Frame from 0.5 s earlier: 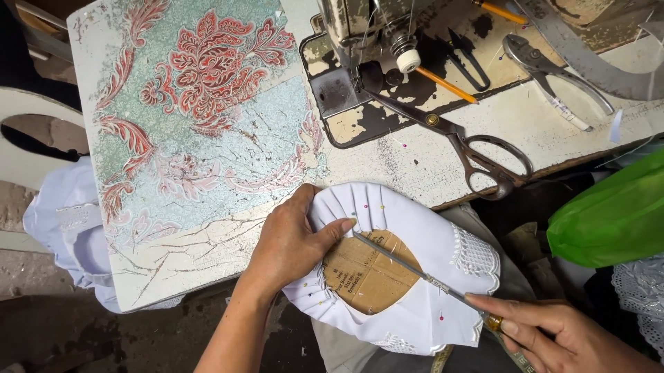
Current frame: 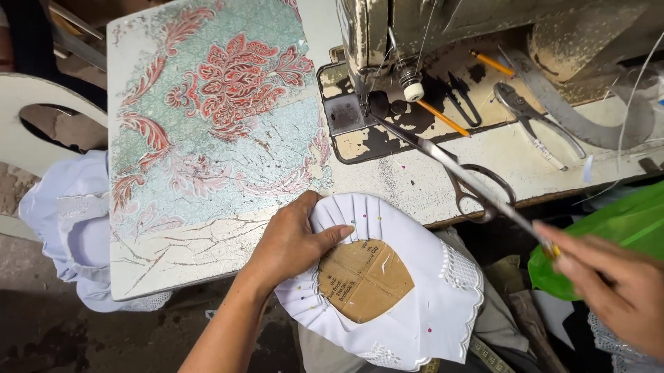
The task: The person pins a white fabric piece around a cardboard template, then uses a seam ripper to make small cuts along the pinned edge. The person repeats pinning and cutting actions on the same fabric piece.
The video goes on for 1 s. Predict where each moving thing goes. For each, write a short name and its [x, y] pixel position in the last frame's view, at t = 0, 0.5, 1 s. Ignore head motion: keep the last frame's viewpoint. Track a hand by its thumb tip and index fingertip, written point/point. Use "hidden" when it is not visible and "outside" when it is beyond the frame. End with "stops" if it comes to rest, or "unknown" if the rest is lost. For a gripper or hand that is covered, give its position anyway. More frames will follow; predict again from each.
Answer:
white fabric pinned around cardboard template: [380, 280] [372, 266] [368, 274]
long screwdriver with black and yellow handle: [519, 220] [486, 131] [496, 143]
left hand: [350, 231]/[322, 223] [338, 218]/[298, 216] [337, 230]/[305, 218]
right hand: [565, 266]/[546, 222] [505, 160]/[487, 127] [358, 268]/[346, 245]

